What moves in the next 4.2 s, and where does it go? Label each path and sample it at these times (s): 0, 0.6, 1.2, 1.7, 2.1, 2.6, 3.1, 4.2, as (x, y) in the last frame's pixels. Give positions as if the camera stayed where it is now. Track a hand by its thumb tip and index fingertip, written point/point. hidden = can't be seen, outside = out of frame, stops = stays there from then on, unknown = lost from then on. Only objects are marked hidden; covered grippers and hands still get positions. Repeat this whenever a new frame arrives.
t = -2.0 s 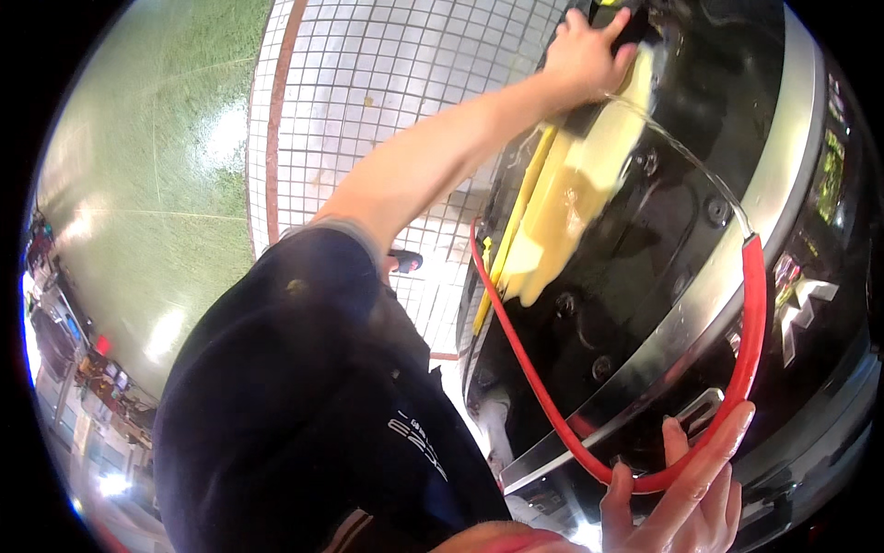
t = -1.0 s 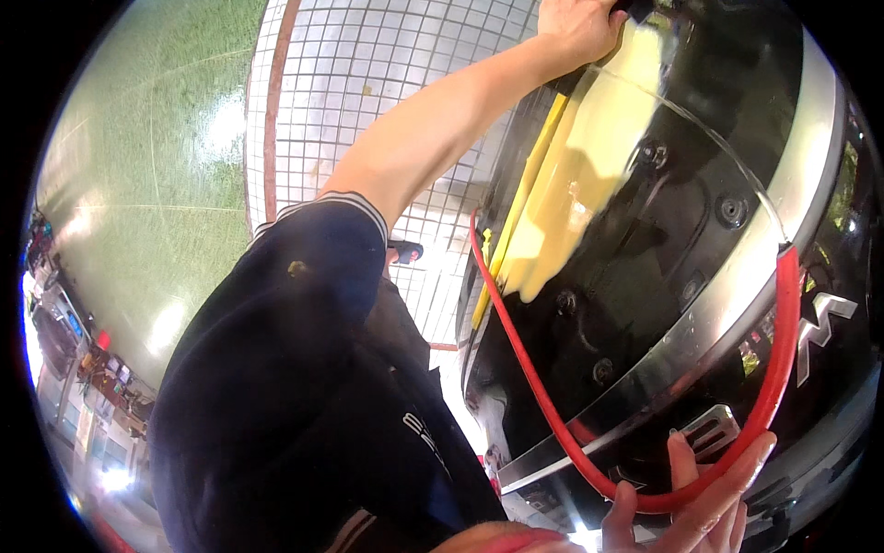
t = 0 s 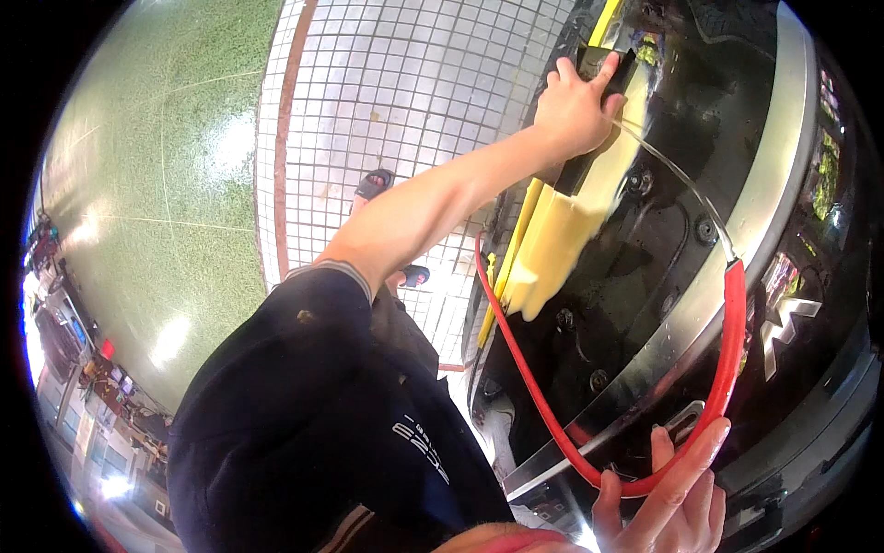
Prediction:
sanding block wrapped in black sandpaper: (586, 122) (600, 73) (586, 120) (590, 85) (539, 57) (590, 63) (574, 184) (297, 187)
red water hose: (695, 437) (693, 448) (694, 447) (707, 446) (724, 440) (721, 443) (727, 459) (570, 440)
left hand: (626, 103)/(614, 59) (632, 49)/(613, 17) (621, 94)/(605, 52) (625, 73)/(615, 24) (605, 49)/outside (594, 87)/(655, 35) (535, 200)/(638, 163) (291, 205)/(299, 153)
right hand: (616, 485)/(725, 420) (610, 481)/(729, 425) (614, 482)/(727, 423) (620, 481)/(743, 426) (626, 481)/(758, 423) (629, 483)/(754, 422) (620, 481)/(756, 439) (583, 425)/(638, 401)

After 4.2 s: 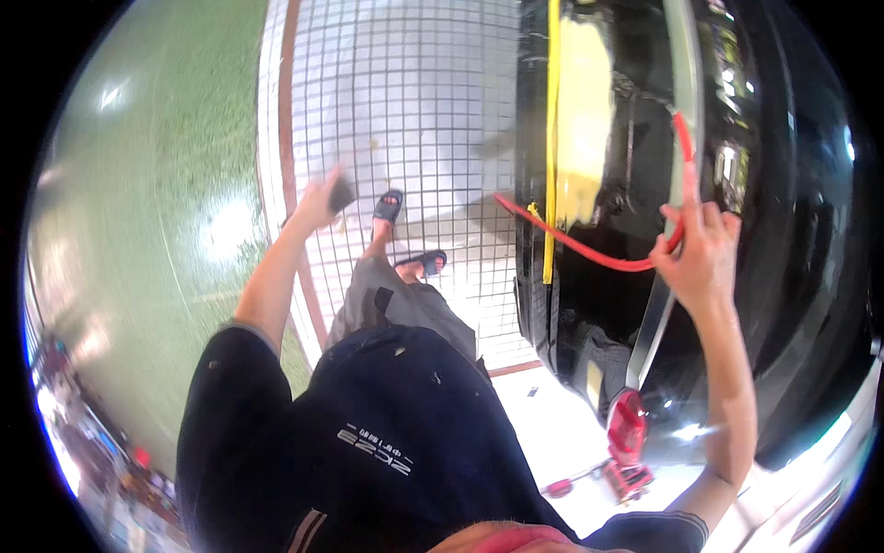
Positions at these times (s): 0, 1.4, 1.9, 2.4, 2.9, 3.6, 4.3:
sanding block wrapped in black sandpaper: (338, 194) (398, 248) (345, 190) (274, 58) outside outside hidden
red water hose: (673, 242) (457, 394) (447, 331) (356, 147) (419, 7) outside outside
left hand: (334, 213)/(337, 160) (389, 248)/(355, 166) (298, 141)/(329, 142) (234, 32)/(263, 38) outside outside unknown
right hand: (673, 238)/(693, 163) (448, 392)/(472, 390) (426, 326)/(450, 318) (315, 150)/(367, 104) (335, 28)/outside outside outside

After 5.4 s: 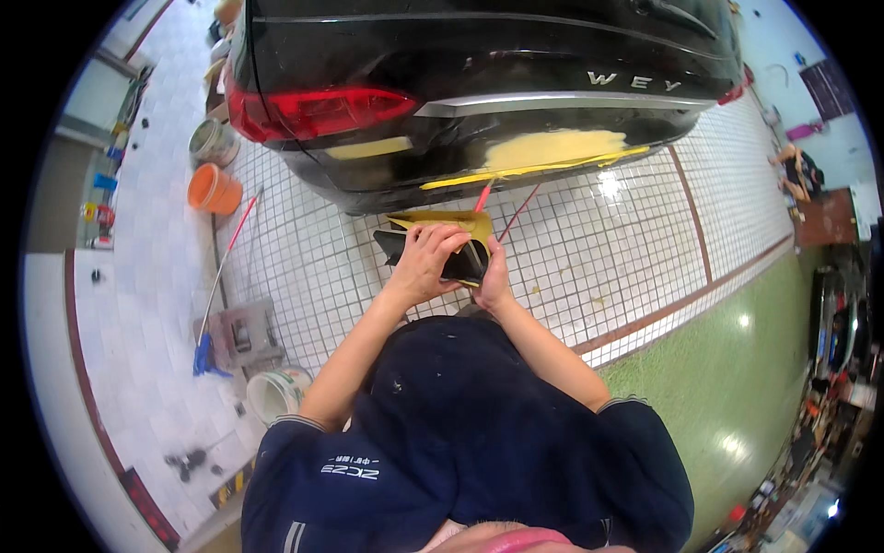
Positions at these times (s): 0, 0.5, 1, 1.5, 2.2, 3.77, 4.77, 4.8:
sanding block wrapped in black sandpaper: (437, 249) (392, 260) (402, 260) (452, 271) (513, 211) (583, 175) (559, 214) (558, 209)
red water hose: (482, 202) (445, 218) (454, 227) (511, 220) (544, 238) (600, 161) (572, 186) (573, 180)
left hand: (462, 283)/(464, 239) (414, 305)/(416, 236) (416, 301)/(419, 214) (421, 282)/(437, 250) (473, 242)/(496, 209) (578, 160)/(603, 138) (558, 182)/(573, 194) (557, 178)/(570, 188)
right hand: (488, 238)/(460, 232) (447, 263)/(425, 251) (434, 272)/(428, 262) (512, 248)/(482, 237) (504, 211)/(511, 199) (584, 176)/(582, 169) (581, 219)/(569, 193) (579, 214)/(567, 187)

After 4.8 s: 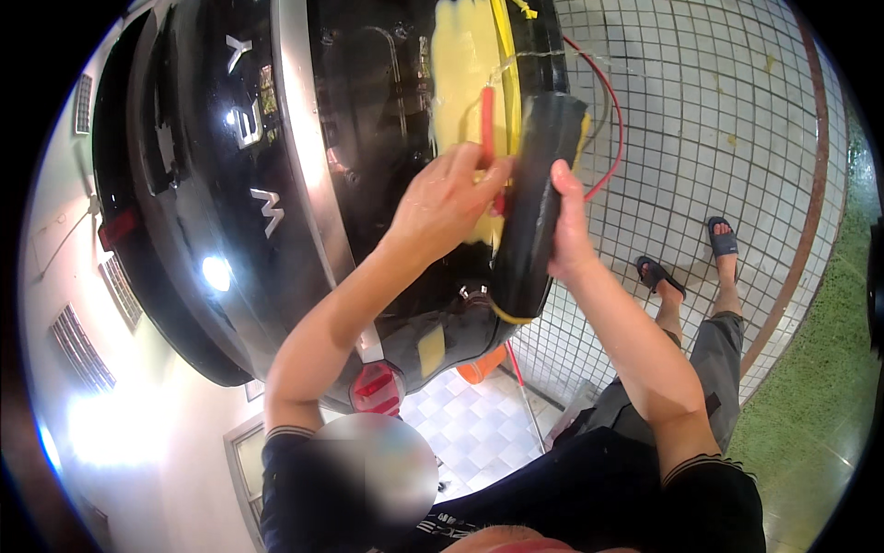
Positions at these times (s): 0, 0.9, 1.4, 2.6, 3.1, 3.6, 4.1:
sanding block wrapped in black sandpaper: (536, 205) (476, 38) (469, 56) (489, 29) (472, 68) (487, 17) (477, 69)
red water hose: (490, 155) (401, 201) (410, 194) (410, 133) (407, 140) (414, 132) (412, 132)
left hand: (480, 190)/(505, 163) (389, 242)/(392, 231) (399, 231)/(405, 209) (400, 195)/(399, 165) stops
right hand: (556, 161)/(506, 165) outside (445, 31)/(465, 3) (463, 0)/outside (446, 46)/(453, 6) outside (449, 53)/(453, 12)

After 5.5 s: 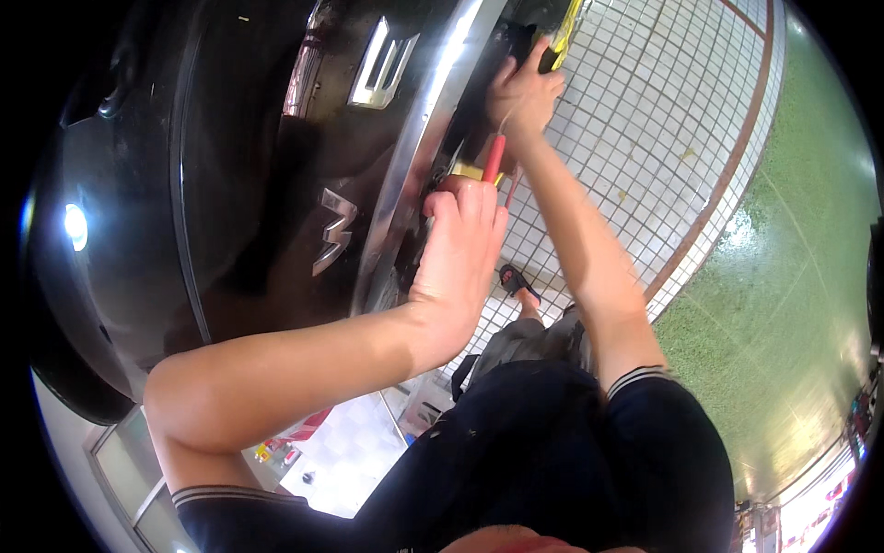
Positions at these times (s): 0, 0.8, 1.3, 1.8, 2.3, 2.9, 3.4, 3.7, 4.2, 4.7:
sanding block wrapped in black sandpaper: (515, 97) (554, 63) (551, 76) (524, 82) (535, 83) (542, 85) (525, 101) (535, 84) (516, 111) (548, 75)
red water hose: (490, 173) (492, 168) (495, 159) (493, 170) (486, 171) (489, 174) (481, 181) (484, 181) (481, 191) (488, 178)
left hand: (454, 235)/(460, 210) (462, 229)/(464, 205) (462, 225)/(470, 201) (458, 229)/(463, 205) (455, 238)/(462, 213) (451, 237)/(461, 215) (448, 237)/(457, 217) (445, 241)/(458, 221) (442, 251)/(458, 228) (450, 240)/(466, 216)
right hand: (506, 61)/(549, 42) (587, 20)/(609, 18) (587, 28)/(623, 19) (559, 40)/(598, 26) (530, 34)/(572, 24) (566, 41)/(602, 30) (543, 62)/(580, 38) (569, 39)/(600, 24) (534, 70)/(571, 45) (584, 38)/(606, 37)

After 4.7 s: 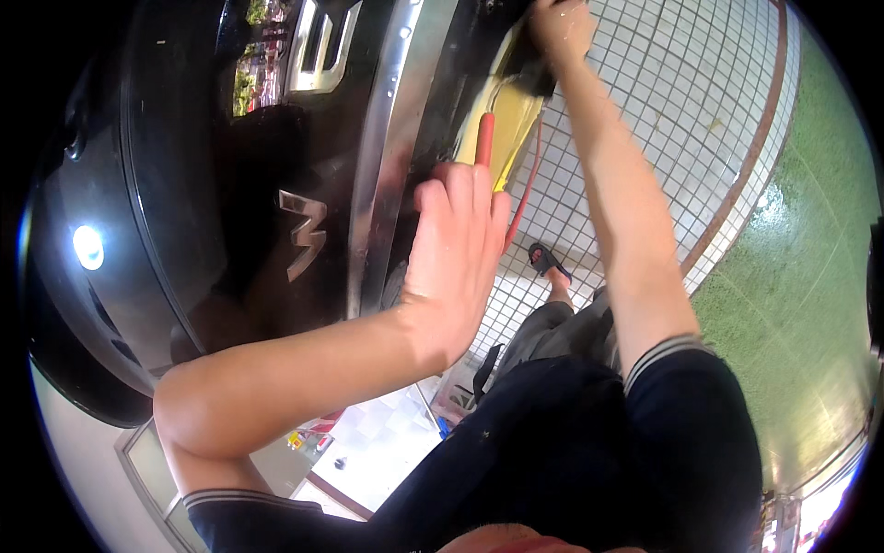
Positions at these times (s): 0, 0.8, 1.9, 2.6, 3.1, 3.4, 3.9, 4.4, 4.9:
sanding block wrapped in black sandpaper: (544, 44) (530, 63) (576, 116) (543, 32) (564, 35) (555, 57) (560, 39) (532, 41) (550, 54)
red water hose: (483, 158) (486, 150) (462, 143) (461, 164) (465, 158) (468, 159) (467, 159) (458, 151) (476, 165)
left hand: (448, 229)/(463, 202) (444, 227)/(458, 190) (437, 216)/(446, 195) (441, 231)/(453, 211) (448, 220)/(462, 201) (450, 219)/(462, 200) (447, 220)/(460, 204) (437, 214)/(453, 198) (454, 222)/(467, 208)
right hand: (577, 1)/outside (556, 10)/outside (589, 77)/(619, 71) (560, 4)/outside (553, 8)/outside (545, 21)/outside outside outside (537, 9)/outside

